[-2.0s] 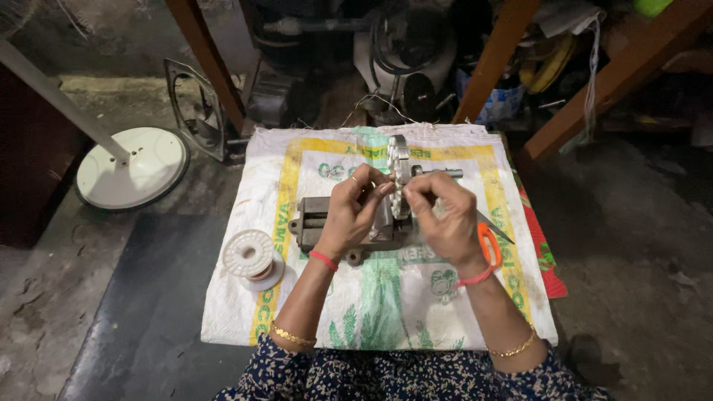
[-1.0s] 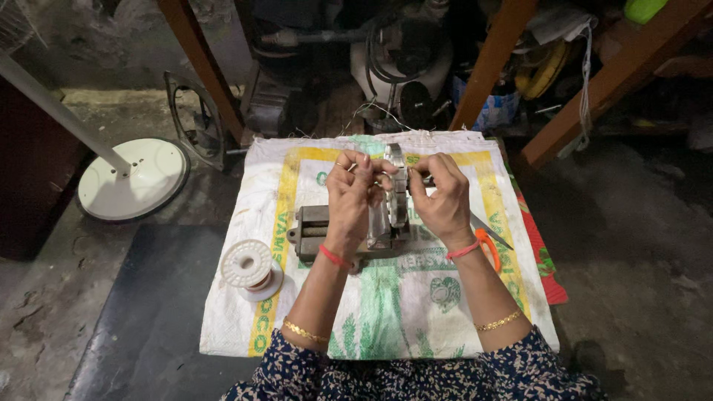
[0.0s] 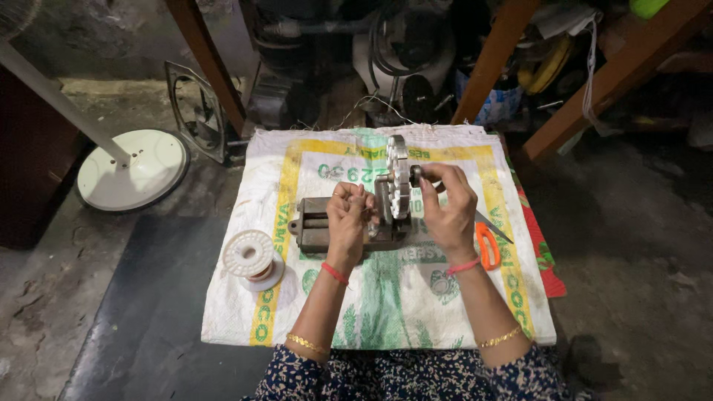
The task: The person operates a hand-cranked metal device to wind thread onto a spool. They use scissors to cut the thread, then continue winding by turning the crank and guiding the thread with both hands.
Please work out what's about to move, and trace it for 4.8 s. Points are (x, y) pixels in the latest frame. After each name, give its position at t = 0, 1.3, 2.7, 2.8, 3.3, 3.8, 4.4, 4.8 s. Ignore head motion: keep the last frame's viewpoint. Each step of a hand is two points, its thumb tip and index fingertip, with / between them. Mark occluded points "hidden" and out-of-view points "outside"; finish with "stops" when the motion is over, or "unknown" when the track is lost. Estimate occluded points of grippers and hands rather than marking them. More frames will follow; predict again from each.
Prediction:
thin copper wire: (385, 184) (377, 200) (377, 158) (374, 154) (374, 153) (374, 181) (359, 210) (369, 203)
left hand: (361, 188)/(360, 194) (376, 194)/(388, 181) (342, 144)/(348, 160) (340, 136)/(344, 150) (343, 138)/(342, 152) (352, 184)/(352, 198) (334, 209)/(339, 216) (364, 183)/(373, 190)
right hand: (425, 182)/(426, 169) (385, 209)/(385, 205) (410, 160)/(415, 162) (409, 159)/(414, 161) (409, 160)/(413, 160) (417, 166)/(421, 165) (381, 224)/(372, 209) (377, 216)/(377, 211)

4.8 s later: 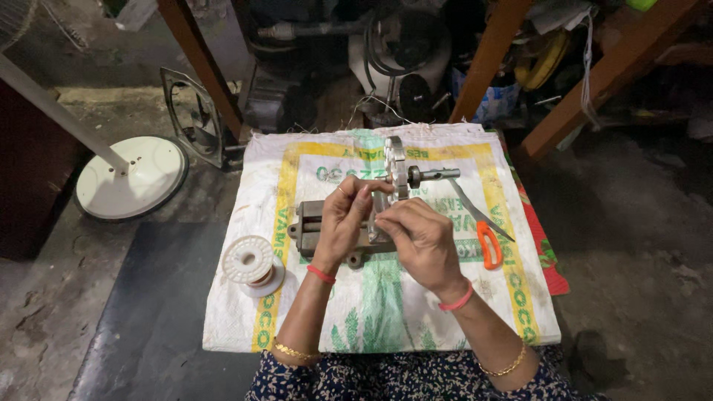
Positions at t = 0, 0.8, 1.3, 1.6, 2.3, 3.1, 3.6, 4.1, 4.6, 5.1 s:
thin copper wire: (372, 207) (382, 203) (397, 176) (398, 173) (398, 175) (401, 175) (401, 173) (402, 175) (402, 179) (395, 185)
left hand: (367, 187)/(376, 194) (380, 180)/(382, 198) (387, 176)/(385, 185) (387, 177)/(386, 172) (392, 202)/(391, 172) (387, 197)/(392, 173) (387, 201)/(392, 172) (388, 201)/(393, 173) (388, 207)/(392, 171) (383, 206)/(383, 183)
right hand: (380, 220)/(380, 215) (390, 224)/(386, 218) (409, 177)/(409, 167) (408, 179)/(409, 168) (418, 196)/(409, 172) (432, 187)/(429, 166) (418, 196)/(410, 173) (421, 200)/(413, 171) (421, 207)/(412, 184) (419, 209)/(418, 187)

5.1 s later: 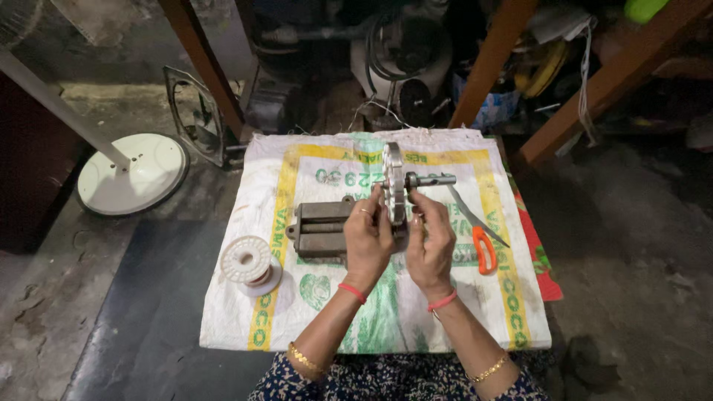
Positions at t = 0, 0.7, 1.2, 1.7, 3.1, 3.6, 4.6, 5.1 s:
thin copper wire: (394, 192) (372, 229) (384, 213) (401, 185) (385, 168) (380, 172) (378, 172) (381, 185)
left hand: (383, 212)/(383, 189) (358, 238)/(362, 237) (378, 209)/(391, 205) (389, 198)/(386, 187) (341, 157)/(344, 163) (347, 163)/(348, 170) (340, 163)/(339, 170) (354, 189)/(355, 199)
right hand: (418, 216)/(417, 194) (389, 234)/(380, 224) (390, 221)/(388, 216) (416, 175)/(414, 178) (414, 172)/(414, 175) (415, 177)/(413, 175) (415, 181)/(412, 175) (416, 184)/(412, 175)

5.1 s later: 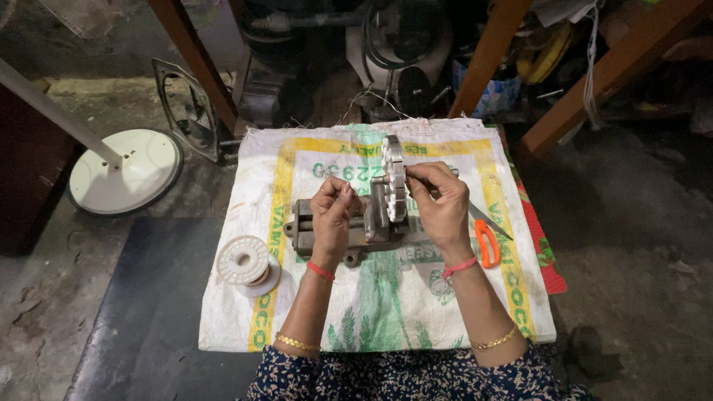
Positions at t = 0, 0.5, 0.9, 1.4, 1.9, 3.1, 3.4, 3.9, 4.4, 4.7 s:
thin copper wire: (374, 182) (381, 191) (362, 218) (371, 207) (398, 183) (388, 166) (383, 160) (371, 171) (369, 192) (358, 186)
left hand: (347, 186)/(348, 196) (358, 201)/(359, 208) (344, 218)/(348, 222) (367, 189)/(378, 188) (385, 185)/(383, 187) (355, 157)/(360, 164) (353, 140)/(357, 148) (334, 173)/(336, 183) (340, 203)/(343, 213) (316, 192)/(319, 202)
right hand: (410, 181)/(406, 170) (416, 184)/(414, 174) (384, 228)/(374, 216) (380, 223)/(382, 218) (412, 177)/(413, 174) (413, 171)/(416, 172) (408, 169)/(411, 170) (407, 171)/(406, 168) (413, 175)/(416, 172) (415, 185)/(419, 173)

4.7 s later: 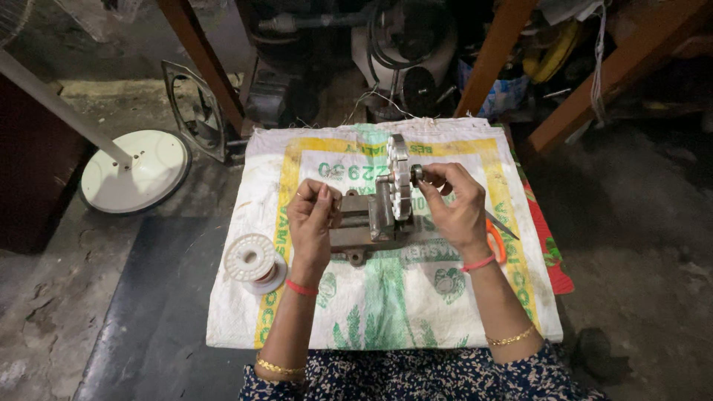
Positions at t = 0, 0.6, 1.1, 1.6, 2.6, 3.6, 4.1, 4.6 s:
thin copper wire: (365, 184) (380, 189) (399, 173) (402, 171) (404, 173) (368, 214) (400, 176) (396, 164)
left hand: (323, 190)/(326, 199) (354, 202)/(352, 212) (389, 177)/(382, 201) (390, 173)/(398, 195) (391, 176)/(399, 197) (360, 202)/(367, 202) (387, 174)/(384, 182) (369, 159)/(375, 167)
right hand: (423, 183)/(426, 170) (416, 185)/(415, 170) (413, 181)/(410, 170) (420, 191)/(417, 174) (423, 197)/(414, 179) (378, 228)/(374, 219) (414, 179)/(413, 171) (424, 170)/(424, 167)

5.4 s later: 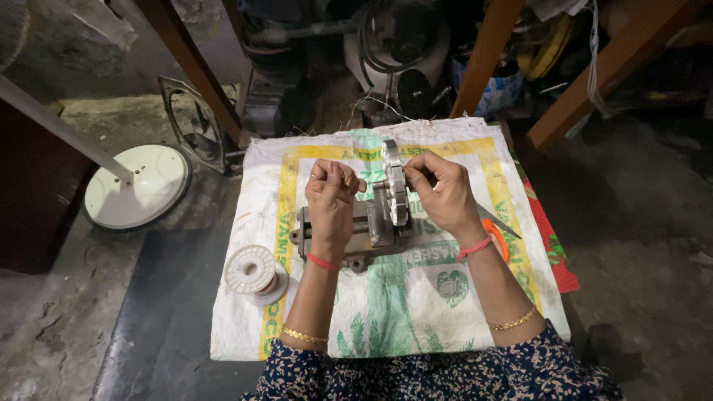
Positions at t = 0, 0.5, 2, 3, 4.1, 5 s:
thin copper wire: (373, 170) (371, 189) (360, 223) (395, 178) (371, 174) (358, 220)
left hand: (331, 164)/(336, 176) (343, 199)/(346, 208) (342, 210)/(351, 211) (369, 181)/(375, 189) (338, 177)/(342, 188) (338, 220)/(342, 231)
right hand: (407, 170)/(408, 172) (407, 177)/(407, 174) (385, 240)/(376, 230) (420, 178)/(421, 176) (407, 174)/(408, 172) (386, 234)/(372, 214)

